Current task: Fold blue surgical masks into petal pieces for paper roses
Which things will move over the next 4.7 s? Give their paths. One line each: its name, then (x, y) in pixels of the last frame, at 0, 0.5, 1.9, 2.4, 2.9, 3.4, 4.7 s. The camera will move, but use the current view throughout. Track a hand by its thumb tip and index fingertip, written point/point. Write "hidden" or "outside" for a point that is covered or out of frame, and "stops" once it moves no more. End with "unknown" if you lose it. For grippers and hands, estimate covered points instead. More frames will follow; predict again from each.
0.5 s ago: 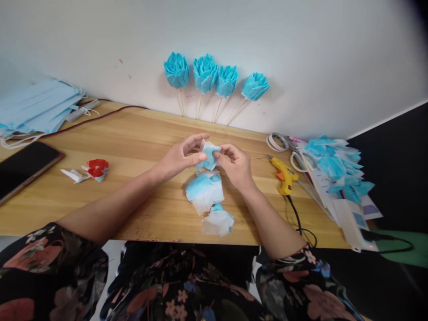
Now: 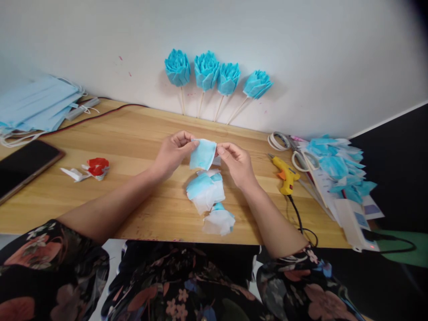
blue and white mask square: (203, 154) (209, 157) (206, 147) (203, 143) (206, 142) (207, 142) (208, 148)
left hand: (202, 142)/(195, 144) (205, 144)/(198, 148) (207, 150)/(199, 126) (203, 148)/(199, 130) (203, 141)/(201, 132) (201, 153)/(201, 128) (205, 149)/(200, 124)
right hand: (216, 149)/(213, 152) (221, 147)/(220, 153) (215, 151)/(215, 158) (219, 146)/(212, 154) (213, 153)/(213, 159) (215, 153)/(214, 159) (217, 149)/(221, 142)

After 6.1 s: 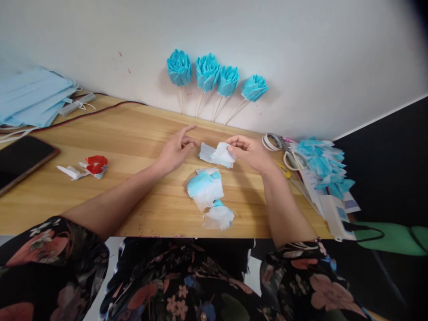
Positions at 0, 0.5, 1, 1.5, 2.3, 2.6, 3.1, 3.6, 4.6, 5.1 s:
blue and white mask square: (223, 155) (209, 153) (209, 152) (204, 154) (200, 147) (203, 150) (201, 150) (202, 150) (201, 148) (203, 155)
pale white mask square: (207, 153) hidden hidden hidden hidden hidden hidden hidden hidden (199, 134)
left hand: (193, 146)/(196, 127) (191, 145)/(193, 128) (200, 157)/(205, 158) (198, 145)/(198, 139) (202, 140)/(199, 146) (203, 141)/(199, 151) (198, 140)/(199, 146) (200, 139)/(201, 147) (198, 135)/(201, 144) (191, 133)/(192, 137)
right hand: (226, 148)/(224, 145) (211, 148)/(210, 143) (209, 149)/(207, 145) (207, 151)/(208, 151) (211, 144)/(211, 141) (211, 143)/(211, 145) (211, 142)/(210, 145) (210, 143)/(209, 146) (210, 143)/(210, 146) (217, 152)/(217, 153)

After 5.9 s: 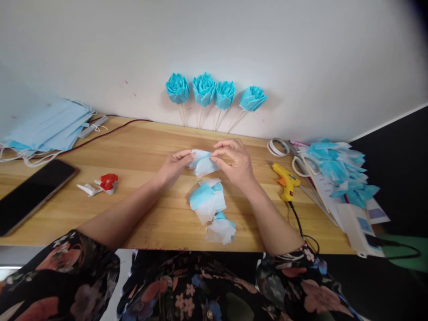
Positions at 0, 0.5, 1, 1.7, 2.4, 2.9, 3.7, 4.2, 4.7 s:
blue and white mask square: (204, 163) (201, 161) (203, 162) (205, 162) (198, 176) (201, 166) stops
left hand: (197, 154)/(201, 157) (198, 153)/(202, 156) (198, 154)/(204, 155) (198, 155)/(204, 156) (195, 150)/(198, 156) (199, 157)/(204, 159) (204, 163)/(207, 159) (203, 160)/(207, 160) (201, 158)/(204, 161)
right hand: (212, 156)/(212, 159) (210, 157)/(211, 160) (212, 155)/(213, 157) (215, 152)/(214, 156) (207, 169)/(207, 171) (212, 158)/(211, 162) (214, 156)/(213, 159) (213, 156)/(213, 157) (210, 159)/(210, 156)

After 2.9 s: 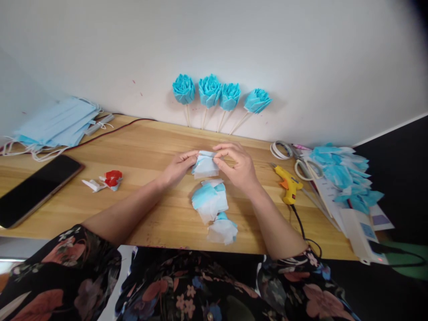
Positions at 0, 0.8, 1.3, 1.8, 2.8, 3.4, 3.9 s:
blue and white mask square: (205, 165) (208, 162) (208, 164) (208, 165) (210, 158) (229, 158) (273, 155)
left hand: (203, 156)/(208, 159) (208, 162)/(210, 159) (206, 160)/(210, 160) (205, 157)/(207, 161) (208, 163)/(204, 139) (202, 159)/(202, 143) (204, 160)/(205, 149)
right hand: (215, 158)/(215, 162) (218, 156)/(217, 159) (217, 156)/(217, 157) (214, 159)/(214, 156) (221, 153)/(222, 154) (238, 153)/(236, 151) (261, 141)/(255, 145)

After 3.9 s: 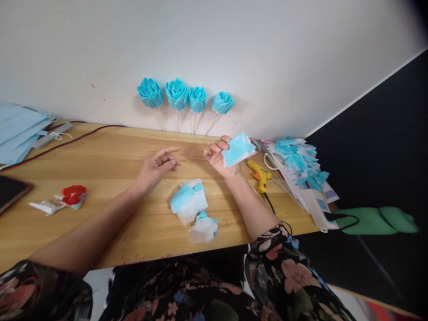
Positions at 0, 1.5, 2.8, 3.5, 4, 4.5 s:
blue and white mask square: (238, 149) (195, 167) hidden hidden hidden hidden
white and blue layered mask square: hidden hidden (190, 160) (194, 163) (189, 170) (188, 175)
pile of cut blue mask pieces: (189, 202) (189, 202) (183, 189) (176, 197) stops
left hand: (179, 161)/(180, 151) (179, 162)/(180, 154) (174, 156)/(189, 158) (174, 151)/(185, 154) (184, 169)/(181, 170) (188, 170)/(182, 173)
right hand: (229, 138)/(225, 142) (202, 148)/(199, 148) (189, 160)/(194, 164) (197, 161)/(197, 164) (198, 159)/(194, 158) (188, 168)/(186, 167)

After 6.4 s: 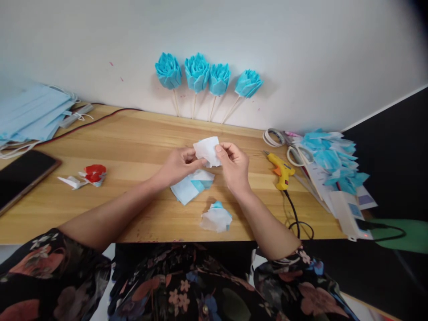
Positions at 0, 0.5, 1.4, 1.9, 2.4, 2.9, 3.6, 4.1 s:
left hand: (209, 162)/(206, 162) (208, 156)/(197, 168) (203, 155)/(195, 158) (200, 154)/(193, 160) (199, 145)/(192, 163) (198, 151)/(190, 161) (200, 151)/(189, 165) (192, 138)/(190, 162)
right hand: (216, 146)/(214, 150) (222, 143)/(219, 146) (216, 145)/(215, 152) (218, 145)/(215, 156) (215, 148)/(215, 157) (217, 145)/(214, 156) (217, 144)/(218, 158) (212, 148)/(213, 158)

